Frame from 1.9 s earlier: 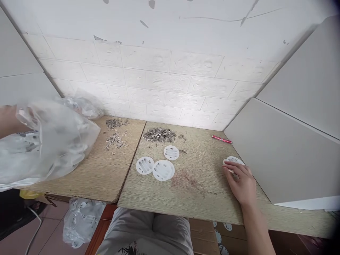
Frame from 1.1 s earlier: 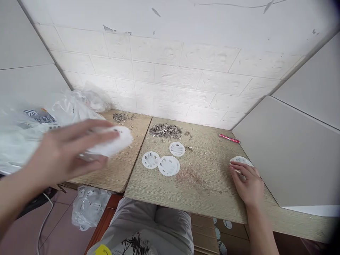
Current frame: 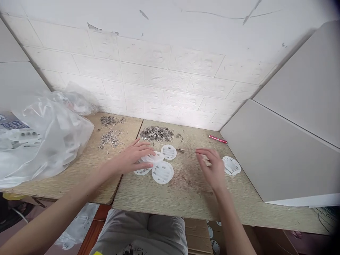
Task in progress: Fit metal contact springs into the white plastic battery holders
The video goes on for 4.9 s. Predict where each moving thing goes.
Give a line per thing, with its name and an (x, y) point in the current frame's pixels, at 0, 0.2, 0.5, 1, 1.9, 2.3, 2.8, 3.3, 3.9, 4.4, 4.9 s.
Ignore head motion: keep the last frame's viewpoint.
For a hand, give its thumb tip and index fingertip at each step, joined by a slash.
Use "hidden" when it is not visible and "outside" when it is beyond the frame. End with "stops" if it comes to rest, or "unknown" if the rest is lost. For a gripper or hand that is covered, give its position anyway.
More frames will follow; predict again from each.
white round plastic battery holder: (152, 157) (156, 155) (164, 138) (157, 139) (155, 143) (154, 142) (156, 143) (157, 144) (156, 144) (153, 146) (153, 146)
thin wooden stick: hidden hidden hidden (177, 142) (171, 146) (168, 148) (170, 145) (171, 143) (172, 139) (169, 141) (169, 140)
left hand: (151, 167)/(156, 157) (154, 161)/(156, 157) (160, 145)/(163, 140) (158, 146)/(156, 129) (152, 146)/(159, 140) (150, 144)/(157, 140) (152, 145)/(159, 142) (151, 146)/(161, 143) (153, 134)/(159, 137) (160, 142)/(159, 144) (159, 142)/(160, 143)
right hand: (198, 154)/(195, 154) (176, 142)/(173, 142) (172, 141)/(171, 143) (170, 139)/(169, 138) (161, 142)/(161, 142) (161, 142)/(157, 141) (161, 141)/(161, 144) (159, 142)/(162, 145) (162, 141)/(163, 141) (159, 143)/(159, 143) (159, 143)/(159, 143)

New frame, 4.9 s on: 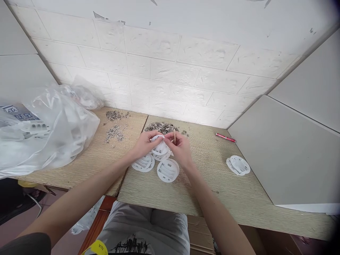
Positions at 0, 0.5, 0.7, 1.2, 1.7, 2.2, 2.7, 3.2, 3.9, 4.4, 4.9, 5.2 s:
white round plastic battery holder: (158, 141) (157, 141) (166, 138) (163, 138) (162, 137) (162, 138) (161, 136) (160, 136) (164, 135) (171, 140) (181, 144) (188, 150)
thin wooden stick: (175, 136) (173, 136) (183, 132) (185, 134) (178, 135) (176, 136) (177, 135) (176, 137) (183, 132) (190, 138) (204, 142) (211, 152)
left hand: (165, 138)/(165, 139) (164, 141)/(162, 138) (165, 146)/(167, 130) (162, 138)/(162, 131) (161, 134)/(163, 132) (163, 138)/(164, 132) (159, 133)/(162, 130) (161, 134)/(160, 131) (163, 139)/(165, 129) (176, 145)/(173, 134) (187, 148)/(188, 142) (196, 151)/(198, 150)
right hand: (165, 138)/(164, 138) (164, 138)/(163, 139) (172, 133)/(172, 131) (190, 126)/(177, 132) (177, 130)/(170, 134) (172, 134)/(167, 135) (174, 132)/(169, 134) (171, 134)/(167, 137) (182, 128)/(175, 134) (179, 137)/(178, 136) (190, 144)/(189, 143) (197, 151)/(197, 153)

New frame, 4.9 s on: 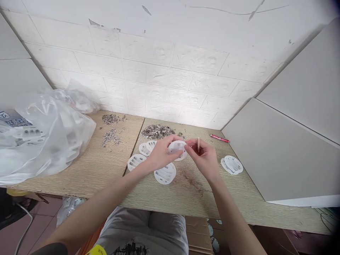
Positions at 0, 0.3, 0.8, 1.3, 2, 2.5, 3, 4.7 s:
white round plastic battery holder: (177, 147) (184, 152) (184, 154) (189, 179) (189, 185) (186, 151) (174, 146) (172, 139)
thin wooden stick: (199, 145) (206, 153) (201, 154) (194, 167) (194, 173) (200, 144) hidden (139, 115)
left hand: (183, 150)/(184, 144) (192, 153)/(193, 152) (186, 155)/(188, 156) (190, 177)/(185, 169) (187, 179)/(186, 173) (191, 144)/(186, 150) (176, 139)/(175, 145) (168, 134)/(168, 131)
right hand: (185, 146)/(185, 145) (192, 153)/(193, 155) (191, 154)/(191, 156) (193, 174)/(197, 175) (190, 174)/(194, 178) (192, 144)/(191, 147) unknown

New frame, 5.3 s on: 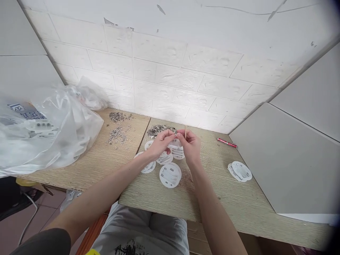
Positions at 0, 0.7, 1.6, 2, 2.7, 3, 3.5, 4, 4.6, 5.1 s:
white round plastic battery holder: (175, 141) (173, 136) (174, 136) (175, 138) (176, 139) (174, 136) (170, 134) (165, 130) (166, 131) (170, 135)
thin wooden stick: (185, 132) (182, 134) (184, 134) (183, 135) (183, 136) (183, 135) (184, 136) (187, 136) (186, 146) (184, 137)
left hand: (178, 135)/(175, 139) (180, 141)/(173, 129) (175, 132)/(179, 133) (178, 135)/(180, 133) (179, 138)/(178, 133) (179, 137)/(177, 133) (170, 127)/(171, 132) (165, 123)/(166, 127) (166, 123)/(166, 128) (172, 128)/(172, 135)
right hand: (178, 133)/(177, 132) (176, 135)/(175, 138) (180, 135)/(180, 140) (179, 137)/(183, 144) (178, 137)/(182, 145) (178, 135)/(177, 145) (180, 135)/(176, 139) (186, 138)/(183, 141) (184, 150)/(182, 151) (183, 139)/(184, 140)

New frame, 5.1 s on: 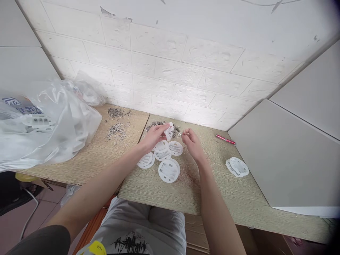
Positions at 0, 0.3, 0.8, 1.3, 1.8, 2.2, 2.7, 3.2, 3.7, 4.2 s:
right hand: (182, 135)/(183, 136) (178, 135)/(178, 142) (178, 135)/(175, 137) (178, 136)/(175, 139) (178, 135)/(175, 137) (177, 135)/(174, 138) (177, 137)/(173, 137) (177, 135)/(173, 136) (178, 134)/(174, 135) (177, 134)/(174, 139)

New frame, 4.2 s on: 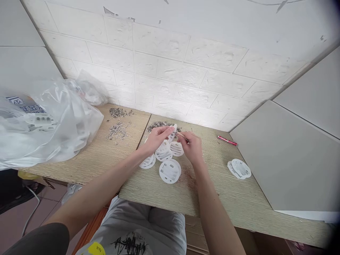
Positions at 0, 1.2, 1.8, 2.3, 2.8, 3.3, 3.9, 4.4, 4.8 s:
left hand: (175, 127)/(172, 137) (171, 124)/(171, 134) (168, 121)/(172, 130) (168, 121)/(171, 130) (170, 123)/(169, 135) (174, 126)/(165, 140) (173, 125)/(169, 137) (175, 129)/(176, 133) (178, 131)/(177, 131)

